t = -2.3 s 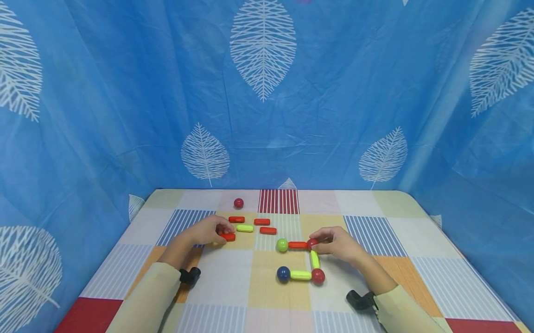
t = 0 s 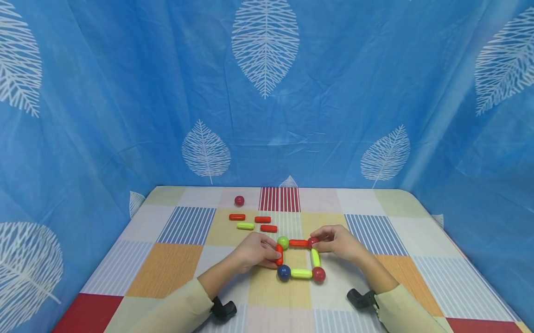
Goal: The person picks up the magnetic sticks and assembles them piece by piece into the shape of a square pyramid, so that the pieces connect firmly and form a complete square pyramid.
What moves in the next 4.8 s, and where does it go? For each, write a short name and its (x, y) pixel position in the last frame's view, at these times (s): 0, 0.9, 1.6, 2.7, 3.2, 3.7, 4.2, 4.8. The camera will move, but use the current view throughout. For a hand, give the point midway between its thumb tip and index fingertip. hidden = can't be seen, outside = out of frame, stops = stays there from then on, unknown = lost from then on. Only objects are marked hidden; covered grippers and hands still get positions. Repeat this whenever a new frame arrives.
yellow-green magnetic stick: (245, 226) (245, 226) (245, 226) (245, 226) (245, 226) (246, 226) (247, 226) (266, 228)
left hand: (282, 253) (282, 252) (288, 243) (280, 252) (280, 251) (259, 228) (250, 228) (268, 232)
right hand: (314, 243) (315, 246) (317, 279) (319, 254) stops

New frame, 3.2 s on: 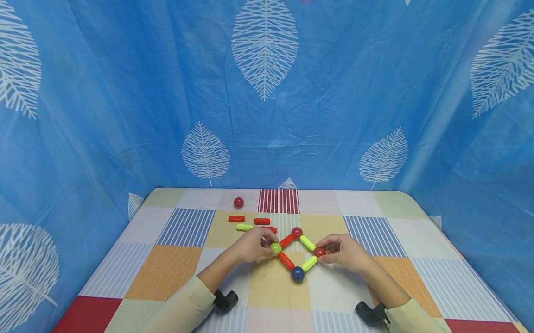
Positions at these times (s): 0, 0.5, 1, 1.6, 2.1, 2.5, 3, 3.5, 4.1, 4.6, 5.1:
red magnetic stick: (286, 262) (286, 262) (286, 262) (286, 262) (286, 262) (291, 265) (297, 269) (307, 263) (308, 260) stops
yellow-green magnetic stick: (244, 227) (246, 227) (247, 228) (265, 230) (276, 238) (278, 245) (281, 254) (295, 263) (297, 261) stops
left hand: (279, 252) (258, 230) (249, 230) (267, 234) (279, 242) (279, 253) (290, 238) (280, 247) (270, 232) stops
right hand: (319, 256) (319, 256) (319, 257) (319, 257) (319, 256) (321, 251) (315, 273) (320, 259) (318, 254) stops

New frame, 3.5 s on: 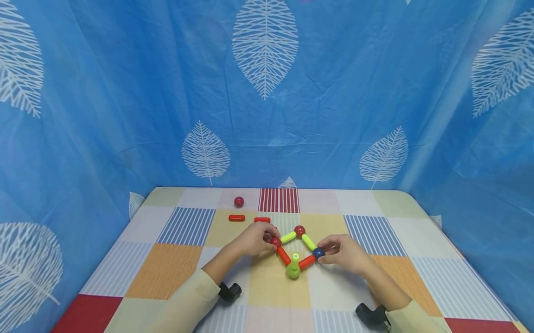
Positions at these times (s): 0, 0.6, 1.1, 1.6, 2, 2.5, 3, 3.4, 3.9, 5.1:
red magnetic stick: (307, 262) (308, 259) (309, 257) (309, 257) (309, 257) (309, 257) (309, 257) (310, 253) hidden (303, 241)
yellow-green magnetic stick: (295, 262) (297, 260) (300, 259) (300, 259) (300, 259) (300, 259) (300, 259) (302, 257) (307, 258) (317, 241)
red magnetic stick: (269, 229) (269, 229) (270, 230) (271, 229) (272, 225) (275, 231) (275, 238) (274, 238) (275, 244) (294, 262)
left hand: (280, 246) (270, 230) (271, 229) (274, 232) (276, 229) (279, 235) (282, 231) (288, 227) (287, 229) (274, 249)
right hand: (320, 257) (318, 253) (318, 249) (318, 249) (318, 249) (317, 249) (318, 249) (316, 244) (310, 267) (316, 255)

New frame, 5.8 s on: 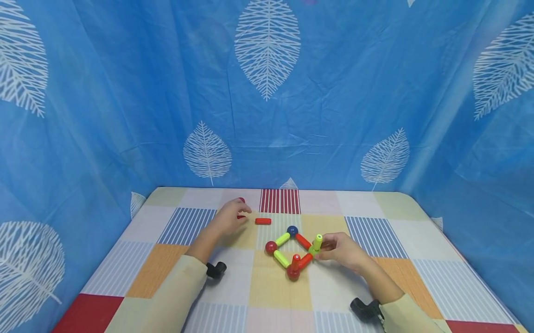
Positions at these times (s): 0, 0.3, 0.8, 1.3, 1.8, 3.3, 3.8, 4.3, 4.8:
red magnetic stick: (303, 240) (303, 240) (303, 240) (303, 240) (303, 240) (303, 240) (298, 239) (292, 239) (283, 239)
yellow-green magnetic stick: (317, 242) (317, 242) (317, 242) (317, 242) (317, 242) (317, 242) (315, 234) (308, 228) (294, 222)
red magnetic stick: (295, 262) (295, 262) (295, 262) (295, 262) (295, 262) (295, 262) (310, 260) (314, 259) (317, 244)
red magnetic stick: (241, 217) (240, 218) (240, 218) (241, 218) (255, 218) (271, 239) (275, 251) (277, 257) (292, 264)
left hand: (251, 218) (246, 220) (244, 220) (245, 221) (259, 222) (275, 246) (279, 236) (278, 238) (274, 249)
right hand: (316, 254) (316, 255) (316, 254) (316, 254) (316, 254) (317, 253) (321, 262) (313, 270) (316, 256)

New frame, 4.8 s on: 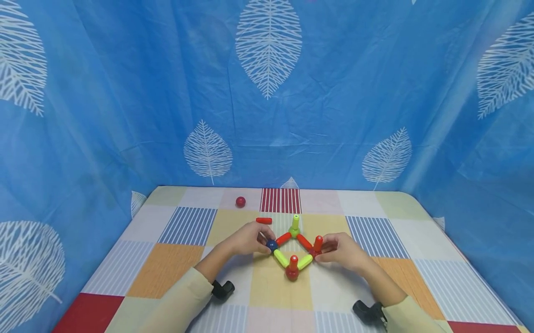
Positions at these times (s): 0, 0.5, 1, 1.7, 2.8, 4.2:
red magnetic stick: (264, 220) (264, 220) (264, 220) (266, 220) (268, 220) (272, 237)
left hand: (275, 249) (274, 250) (269, 230) (269, 223) (272, 222) (275, 238)

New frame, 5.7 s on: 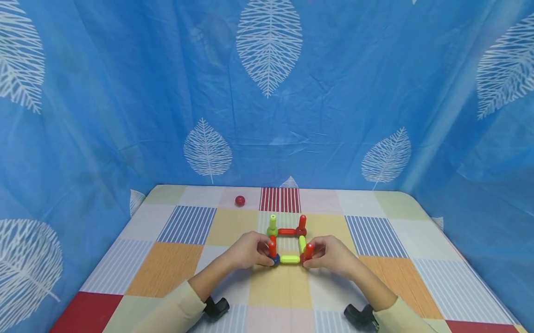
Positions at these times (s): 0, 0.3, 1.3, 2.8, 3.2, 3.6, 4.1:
yellow-green magnetic stick: (273, 222) (274, 223) (274, 222) (282, 229) stops
left hand: (275, 262) (276, 262) (282, 247) (286, 232) (286, 233) (284, 231) (253, 198)
right hand: (307, 263) (307, 265) (303, 248) (298, 233) (299, 233) (299, 234) (309, 244)

